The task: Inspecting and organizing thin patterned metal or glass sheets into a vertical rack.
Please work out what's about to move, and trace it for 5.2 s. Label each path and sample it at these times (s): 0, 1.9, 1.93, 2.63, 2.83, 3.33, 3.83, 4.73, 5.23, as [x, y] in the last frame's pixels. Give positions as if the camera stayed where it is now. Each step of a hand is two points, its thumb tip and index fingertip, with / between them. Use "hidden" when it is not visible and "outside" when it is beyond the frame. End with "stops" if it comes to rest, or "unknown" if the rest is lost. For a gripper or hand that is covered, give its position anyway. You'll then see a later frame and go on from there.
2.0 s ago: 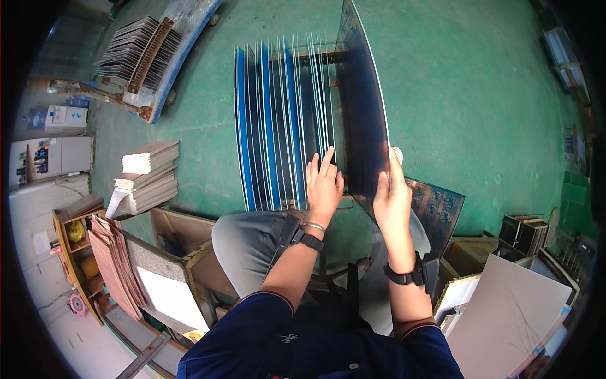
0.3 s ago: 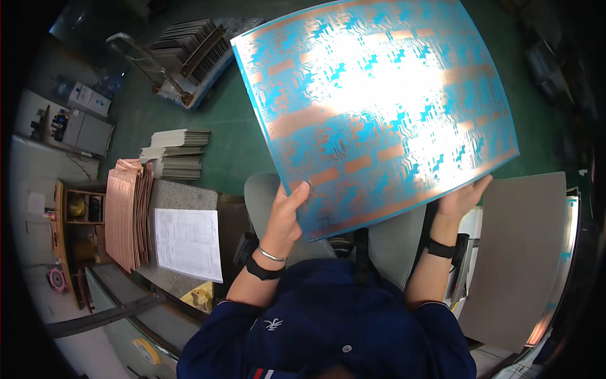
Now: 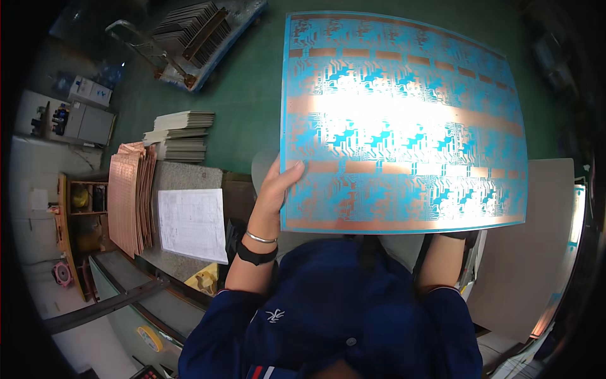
blue sheet with copper circuit pattern: [407, 118] [346, 81] [344, 80] [364, 98] [352, 91] [357, 116] [353, 116] [367, 109] [387, 87]
left hand: [299, 162]/[306, 145] [326, 188]/[319, 157] [330, 190]/[322, 158] [225, 152]/[249, 122] [309, 166]/[313, 146] [263, 142]/[263, 117] [263, 142]/[263, 118] [229, 142]/[238, 131] [275, 123]/[279, 124]
right hand: [475, 152]/[457, 134] [467, 142]/[455, 124] [467, 145]/[455, 126] [450, 145]/[442, 128] [431, 152]/[428, 129] [480, 158]/[475, 147] [480, 156]/[474, 145] [474, 157]/[475, 137] [397, 166]/[407, 141]

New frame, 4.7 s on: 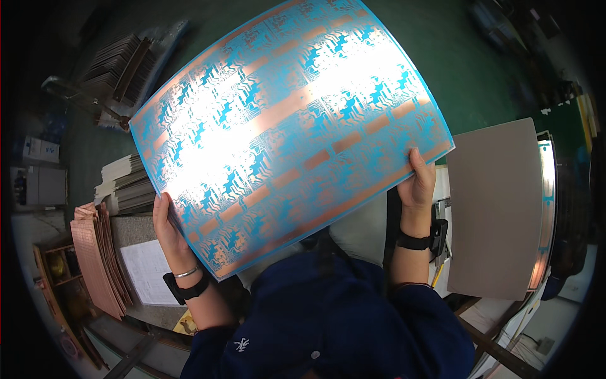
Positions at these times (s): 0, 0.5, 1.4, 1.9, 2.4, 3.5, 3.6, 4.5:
blue sheet with copper circuit pattern: [289, 128] [308, 96] [356, 47] [312, 73] [304, 69] [298, 61] [298, 61] [293, 63]
left hand: [165, 194]/[171, 180] [203, 162]/[207, 162] [277, 118]/[279, 112] [299, 125]/[298, 115] [300, 126]/[298, 115] [301, 131]/[296, 131] stops
right hand: [418, 149]/[417, 126] [333, 182]/[340, 150] [389, 95]/[393, 91] [337, 110]/[338, 95] [326, 96]/[326, 73] [319, 100]/[320, 80] [320, 101]/[322, 81] [308, 97]/[310, 76]

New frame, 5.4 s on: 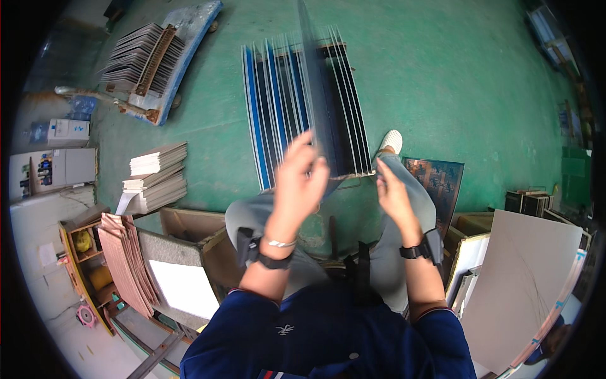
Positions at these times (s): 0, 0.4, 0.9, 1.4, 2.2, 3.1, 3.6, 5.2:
blue sheet with copper circuit pattern: [317, 90] [304, 171] [339, 173] [373, 235] [362, 248] [310, 218] [298, 233] [306, 183]
left hand: [319, 161]/[313, 160] [195, 238]/[198, 238] [273, 292]/[268, 249] [247, 295]/[256, 257] [234, 281]/[229, 253] [311, 321]/[296, 274] [226, 287]/[216, 255] [256, 293]/[251, 258]
right hand: [380, 181]/[380, 161] [434, 158]/[422, 145] [467, 226]/[460, 197] [459, 228]/[444, 204] [487, 243]/[479, 214] [459, 227]/[449, 205] [474, 241]/[457, 213] [399, 266]/[402, 226]

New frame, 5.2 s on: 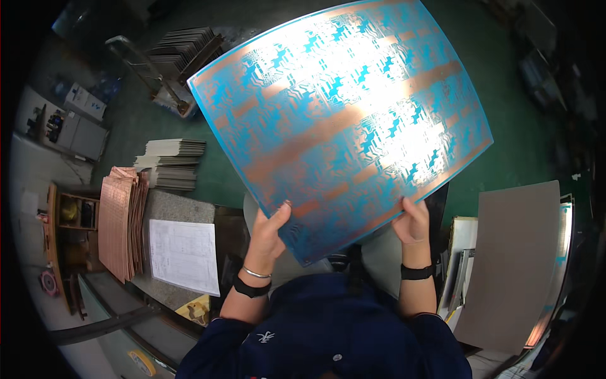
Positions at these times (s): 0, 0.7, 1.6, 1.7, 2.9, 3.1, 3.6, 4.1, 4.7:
blue sheet with copper circuit pattern: [346, 118] [364, 146] [416, 101] [410, 101] [359, 106] [360, 109] hidden hidden hidden
copper-patterned sheet with plain blue back: hidden hidden hidden hidden hidden hidden [335, 96] [342, 136] [434, 160]
left hand: [288, 208]/[286, 183] [223, 180]/[223, 166] [316, 160]/[320, 155] [317, 157]/[321, 152] [354, 156]/[350, 150] [352, 158]/[349, 158] [316, 128]/[317, 129] [219, 161]/[242, 151] [363, 221]/[373, 195]
right hand: [407, 199]/[405, 174] [456, 196]/[457, 178] [441, 139]/[452, 127] [436, 138]/[448, 125] [366, 129]/[368, 111] [366, 143]/[367, 124] [388, 168]/[387, 154] [430, 148]/[416, 143] [488, 209]/[478, 187]

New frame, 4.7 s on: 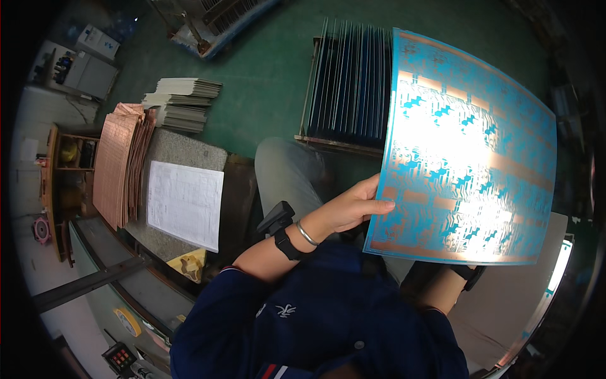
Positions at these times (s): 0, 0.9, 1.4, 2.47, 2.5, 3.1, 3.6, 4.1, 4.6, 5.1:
copper-patterned sheet with plain blue back: [469, 156] [432, 171] [397, 143] [391, 108] [391, 106] [390, 90] [380, 77] [476, 78] [409, 83] [403, 84]
left hand: [396, 204]/[406, 177] [355, 189]/[362, 166] [269, 143]/[278, 130] [263, 149]/[270, 133] [266, 149]/[272, 132] [300, 156]/[308, 136] [329, 113]/[334, 90] [330, 129]/[334, 123] [353, 110]/[355, 106] [376, 129]/[378, 113]
right hand: [502, 219]/[497, 194] [494, 213]/[491, 186] [513, 204]/[514, 180] [499, 197]/[500, 179] [498, 198]/[500, 180] [496, 197]/[502, 182] [426, 176]/[429, 160] [487, 134]/[488, 128] [421, 99]/[428, 84] [411, 91]/[417, 69]

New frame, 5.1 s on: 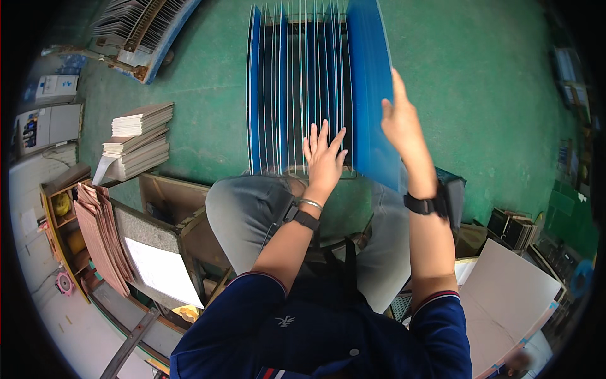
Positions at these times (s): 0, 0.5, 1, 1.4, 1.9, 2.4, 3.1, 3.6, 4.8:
copper-patterned sheet with plain blue back: [374, 95] [353, 79] [353, 79] [349, 79] [390, 152] [224, 230] [211, 252] [209, 254] [118, 292]
left hand: [343, 151]/[344, 130] [334, 153]/[335, 130] [328, 152]/[328, 127] [329, 164]/[332, 143] [236, 176]/[256, 165] [196, 278]/[204, 278] [208, 291]/[211, 290] [205, 294]/[205, 287] [141, 333]/[137, 329]
right hand: [387, 103]/[396, 68] [340, 131]/[349, 114] [339, 125]/[347, 122] [363, 110]/[367, 110] [506, 262]/[494, 247] [330, 222]/[322, 210] [278, 225]/[279, 214] [272, 242]/[273, 223] [266, 341]/[237, 314]

